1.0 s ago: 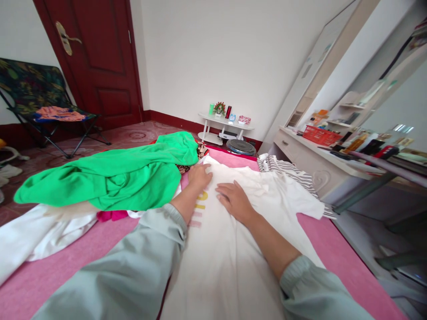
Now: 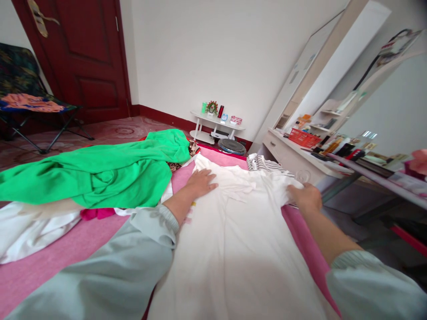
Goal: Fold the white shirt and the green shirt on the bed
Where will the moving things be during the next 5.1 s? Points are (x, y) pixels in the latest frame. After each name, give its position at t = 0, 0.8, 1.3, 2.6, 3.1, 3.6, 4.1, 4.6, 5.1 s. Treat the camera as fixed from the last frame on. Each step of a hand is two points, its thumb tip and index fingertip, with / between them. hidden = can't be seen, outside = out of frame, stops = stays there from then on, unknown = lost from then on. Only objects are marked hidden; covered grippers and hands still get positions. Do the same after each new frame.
white printed T-shirt: (234, 240) (234, 285) (234, 263) (219, 266) (213, 234) (217, 221) (219, 223) (217, 225) (208, 228)
left hand: (217, 185)/(216, 177) (222, 198)/(222, 177) (227, 188)/(230, 176) (218, 168)/(217, 168) (208, 177)/(201, 177) (209, 185)/(214, 183) (200, 174)/(199, 167) (198, 177)/(195, 162) (199, 171)/(186, 160)
right hand: (288, 186)/(296, 188) outside outside outside (252, 225)/(249, 230) (239, 170)/(230, 166) (243, 168)/(238, 165) (225, 178)/(226, 171) (209, 190)/(209, 180)

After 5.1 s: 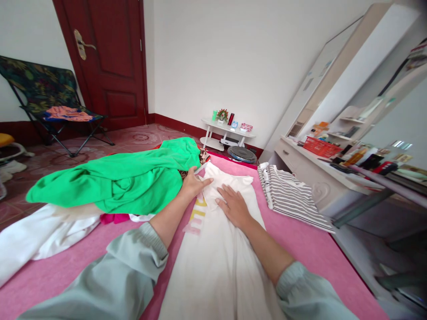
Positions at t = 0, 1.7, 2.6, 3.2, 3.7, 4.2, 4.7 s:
white printed T-shirt: (217, 240) (220, 237) (221, 251) (225, 311) outside outside (223, 230)
left hand: (209, 179)/(197, 167) (217, 198)/(213, 194) (222, 202)/(222, 188) (213, 243)/(219, 219) outside unknown
right hand: (218, 199)/(218, 189) (228, 181)/(231, 173) (229, 192)/(230, 183) outside outside unknown

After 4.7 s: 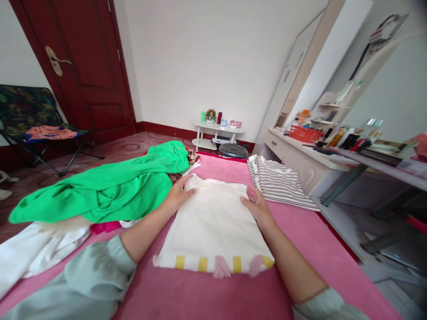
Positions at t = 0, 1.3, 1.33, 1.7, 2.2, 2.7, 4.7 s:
white printed T-shirt: (215, 224) (220, 229) (220, 229) (220, 230) (222, 230) (222, 232) (209, 233)
left hand: (196, 190)/(193, 178) (238, 203)/(237, 192) (240, 206)/(239, 192) (236, 201)/(235, 190) (237, 209)/(241, 200) (230, 205)/(232, 192) (178, 246)/(172, 248)
right hand: (241, 196)/(244, 188) (248, 194)/(247, 189) (249, 193)/(248, 189) (239, 187)/(238, 182) (244, 185)/(244, 186) (225, 199)/(229, 188) (198, 188)/(196, 188)

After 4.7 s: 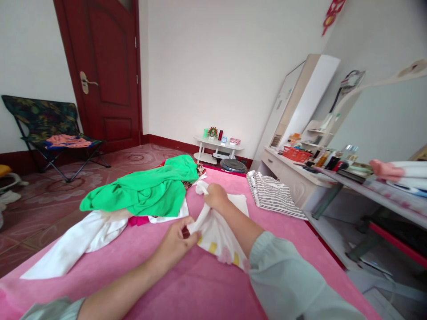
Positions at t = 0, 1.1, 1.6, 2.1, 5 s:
white printed T-shirt: (220, 227) (234, 247) (233, 247) (233, 243) (273, 192)
left hand: (201, 231)/(195, 234) (280, 310)/(283, 305) (204, 197)/(203, 200) (210, 191)/(208, 193) (222, 215)/(226, 212)
right hand: (210, 193)/(208, 193) (258, 227)/(257, 220) (254, 228)/(254, 215) (223, 262)/(214, 239) (290, 202)/(296, 203)

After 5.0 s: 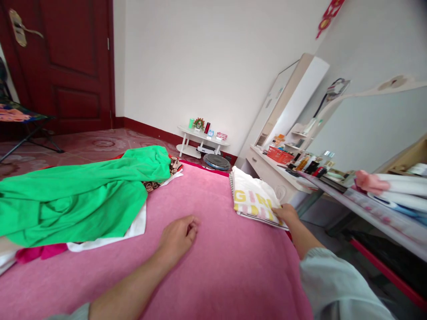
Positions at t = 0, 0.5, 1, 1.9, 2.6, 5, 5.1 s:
white printed T-shirt: (256, 197) (258, 199) (258, 200) (308, 288) stops
green shirt: (83, 196) (83, 196) (83, 196) (83, 196) (66, 192) (180, 216) (180, 212)
left hand: (193, 230)/(199, 225) (193, 230)/(199, 227) (194, 230)/(199, 228) (193, 232)/(199, 230) (126, 178)/(128, 168) (156, 179)/(159, 181) (157, 176)/(159, 181)
right hand: (272, 208)/(277, 209) (275, 206)/(282, 208) (283, 211)/(287, 209) (228, 223)/(233, 211) (209, 233)/(209, 223) (181, 242)/(196, 218) (169, 254)/(180, 226)

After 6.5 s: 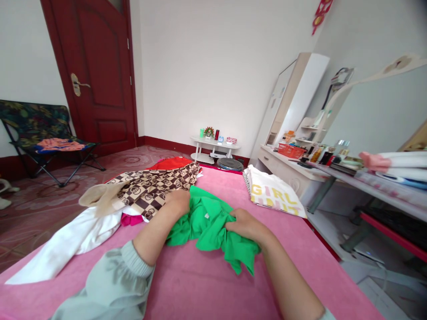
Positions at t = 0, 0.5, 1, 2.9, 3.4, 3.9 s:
green shirt: (212, 227) (194, 249) (257, 208) hidden (222, 211) (217, 206)
left hand: (186, 207)/(188, 202) (219, 202)/(226, 197) (227, 216)/(228, 203) unknown
right hand: (227, 227)/(225, 229) (224, 214)/(228, 189) unknown

